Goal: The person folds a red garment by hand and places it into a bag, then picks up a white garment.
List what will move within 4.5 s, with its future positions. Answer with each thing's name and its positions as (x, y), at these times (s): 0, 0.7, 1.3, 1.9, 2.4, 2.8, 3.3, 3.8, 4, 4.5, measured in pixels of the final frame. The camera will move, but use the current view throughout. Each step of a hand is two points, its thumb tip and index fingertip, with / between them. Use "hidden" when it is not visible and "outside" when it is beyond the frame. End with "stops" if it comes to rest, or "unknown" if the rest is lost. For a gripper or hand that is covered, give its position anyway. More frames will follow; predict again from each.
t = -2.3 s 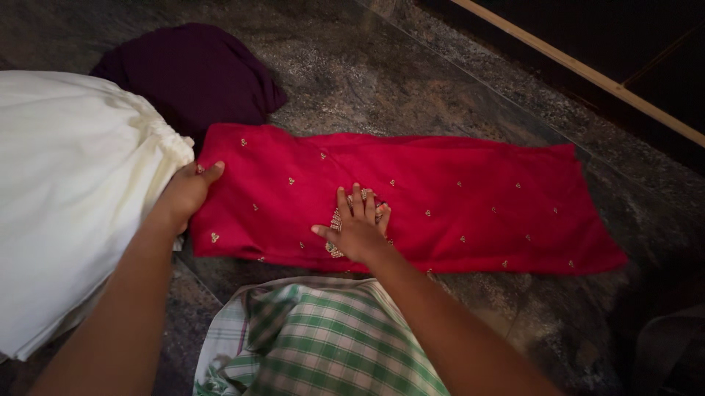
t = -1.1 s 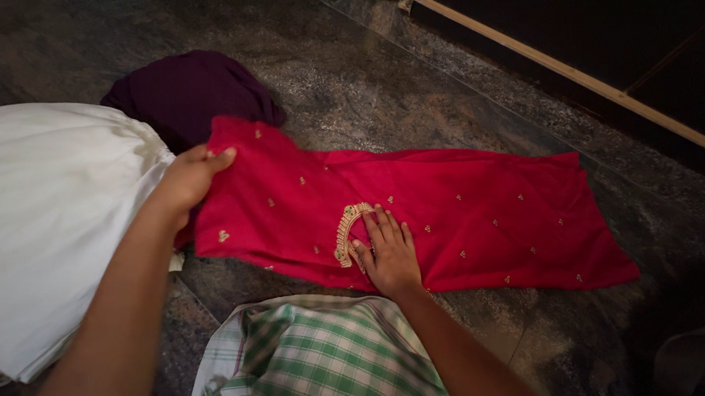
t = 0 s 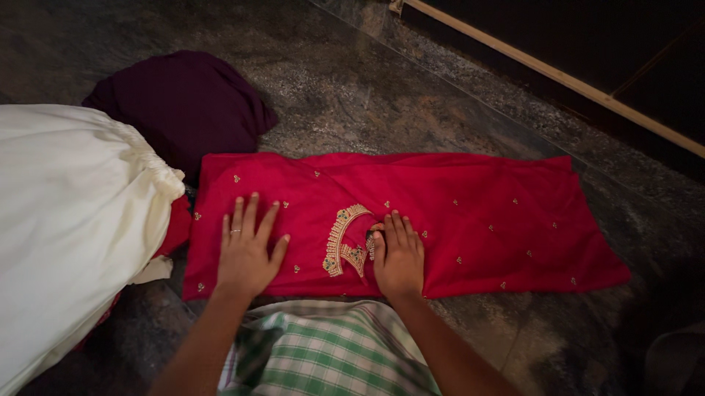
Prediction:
red embroidered garment: (402, 218) (409, 223) (444, 220) (479, 215) (472, 216) (482, 217) (473, 215) (480, 218) (474, 219) (473, 222)
left hand: (279, 236)/(266, 201) (230, 216)/(190, 217) (274, 131)/(271, 134) (437, 143)/(429, 151) (465, 188)/(453, 193) (413, 173)/(409, 162) (388, 176)/(373, 155) (383, 192)/(368, 170) (378, 190)/(364, 171) (378, 191)/(362, 172)
right hand: (379, 236)/(389, 217) (348, 255)/(362, 216) (352, 247)/(355, 220) (357, 276)/(352, 246) (353, 280)/(357, 248) (353, 274)/(356, 243) (360, 275)/(356, 250) (358, 271)/(356, 243) (356, 271)/(357, 243) (359, 275)/(358, 253)

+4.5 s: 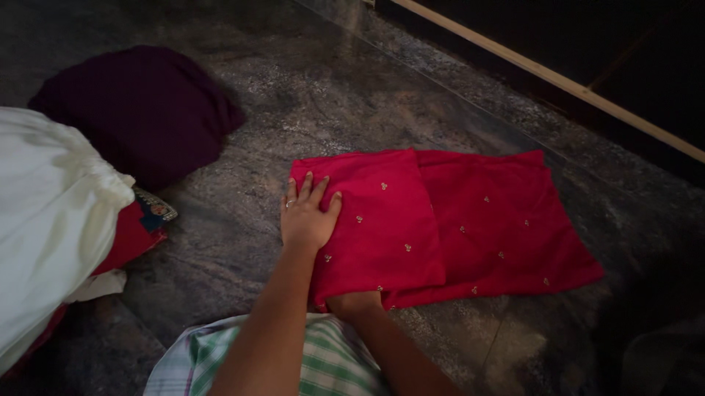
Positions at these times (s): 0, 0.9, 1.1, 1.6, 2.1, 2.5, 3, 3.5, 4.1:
left hand: (339, 196)/(324, 176) (339, 196)/(322, 175) (338, 197)/(321, 174) (338, 193)/(322, 173) (341, 195)/(321, 172) (378, 209)/(364, 182) (369, 216)/(360, 179) (379, 215)/(356, 176) (378, 218)/(355, 176)
right hand: (322, 285)/(323, 262) (334, 319)/(333, 290) (342, 263)/(343, 249) (389, 240)/(408, 212) (400, 239)/(422, 212) (402, 244)/(424, 217) (366, 202)/(372, 178) (390, 191)/(411, 168) (517, 219)/(545, 216)

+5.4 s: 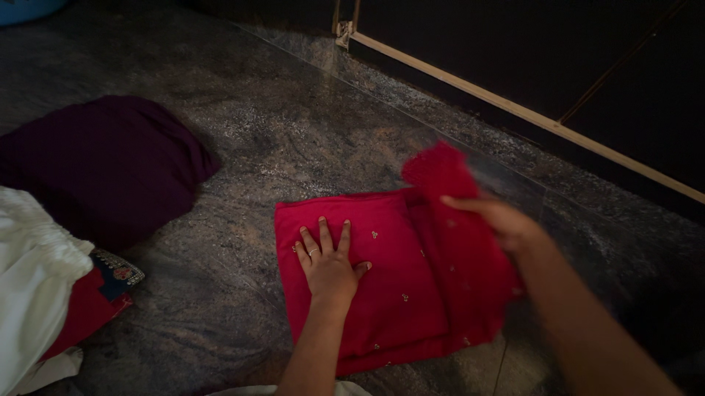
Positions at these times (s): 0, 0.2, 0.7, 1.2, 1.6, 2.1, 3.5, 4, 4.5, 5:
red embroidered garment: (402, 275) (373, 277) (358, 281) (351, 276) (349, 278) (348, 279) (369, 261) stops
left hand: (371, 267)/(346, 221) (370, 265)/(345, 221) (340, 249)/(332, 229) (319, 232)/(287, 219) (298, 235)/(289, 224) (293, 231)/(285, 226) (345, 248)/(314, 216) (346, 242)/(314, 216) stops
right hand: (447, 203)/(449, 204) (377, 217)/(373, 216) (330, 246)/(323, 236) (290, 310)/(289, 271) (301, 320)/(285, 317) (327, 287)/(356, 256) (326, 302)/(343, 253) (374, 359)/(358, 307) (385, 374)/(384, 356) (354, 343)/(350, 298)

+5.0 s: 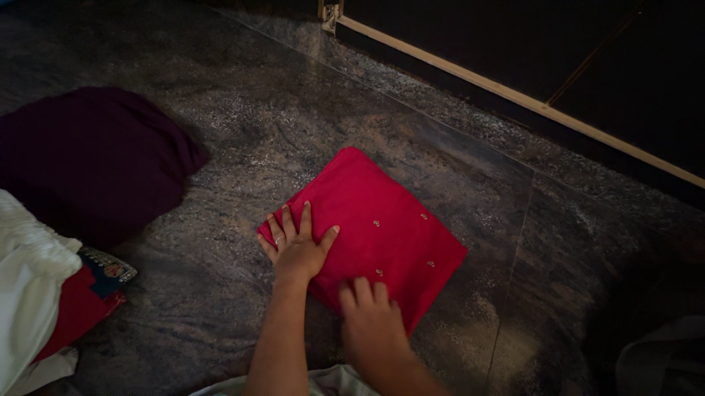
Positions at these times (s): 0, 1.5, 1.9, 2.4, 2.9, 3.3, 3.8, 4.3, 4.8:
red embroidered garment: (362, 244) (362, 244) (365, 254) (376, 251) (372, 252) (393, 264) (391, 259) (426, 288) (431, 293)
left hand: (338, 229)/(305, 203) (322, 225)/(305, 205) (310, 221)/(292, 203) (302, 232)/(293, 213) (303, 239)/(291, 217) (344, 220)/(326, 208) (379, 245)/(373, 217) (413, 276)/(392, 245) (411, 238)/(407, 208)
right hand: (351, 328)/(346, 284) (351, 250)/(378, 234) (392, 289)/(417, 266) (327, 247)/(347, 216) (374, 264)/(400, 246) (411, 274)/(423, 245) (389, 249)/(420, 229) (420, 277)/(441, 242) (432, 251)/(454, 221)

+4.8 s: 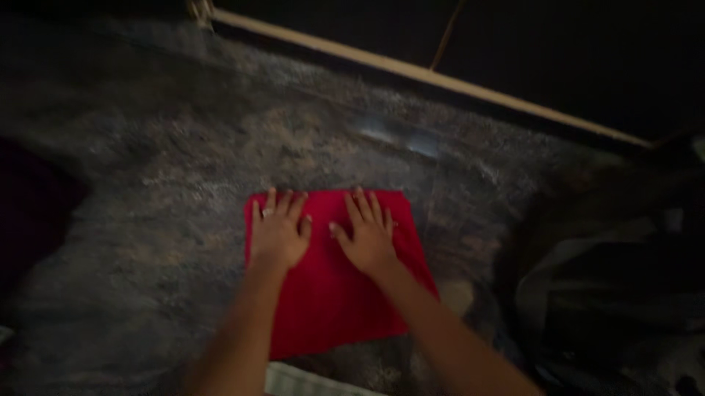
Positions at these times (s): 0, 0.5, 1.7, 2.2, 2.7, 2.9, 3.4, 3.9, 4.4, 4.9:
red embroidered garment: (334, 267) (333, 266) (334, 261) (334, 261) (338, 266) (339, 266) (342, 269) (342, 269) (349, 264) (348, 265)
left hand: (309, 220)/(302, 193) (308, 221)/(301, 197) (336, 216)/(330, 194) (317, 223)/(306, 197) (307, 257)/(304, 226) (302, 256)/(299, 231) (301, 255)/(293, 230) (350, 360)/(357, 278) (329, 335)/(337, 294) (321, 226)/(318, 214)
right hand: (331, 228)/(350, 196) (329, 219)/(346, 193) (359, 207)/(373, 190) (360, 206)/(374, 191) (330, 235)/(334, 211) (335, 247)/(343, 219) (365, 249)/(373, 219) (369, 328)/(361, 271) (389, 324)/(367, 289) (385, 230)/(397, 220)

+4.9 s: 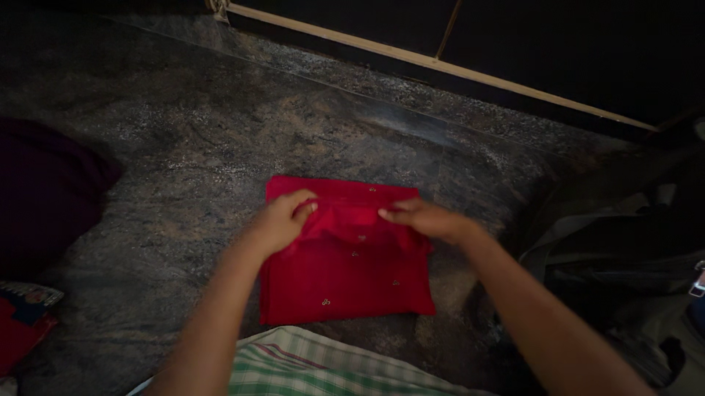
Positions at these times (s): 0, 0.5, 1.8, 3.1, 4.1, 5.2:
left hand: (319, 209)/(318, 199) (282, 290)/(304, 267) (285, 327)/(287, 315) (271, 318)/(284, 297) (248, 325)/(258, 313) (284, 290)/(274, 279)
right hand: (381, 215)/(395, 207) (420, 284)/(389, 285) (379, 324)/(379, 317) (374, 313)/(362, 299) (436, 327)/(429, 305) (393, 312)/(384, 293)

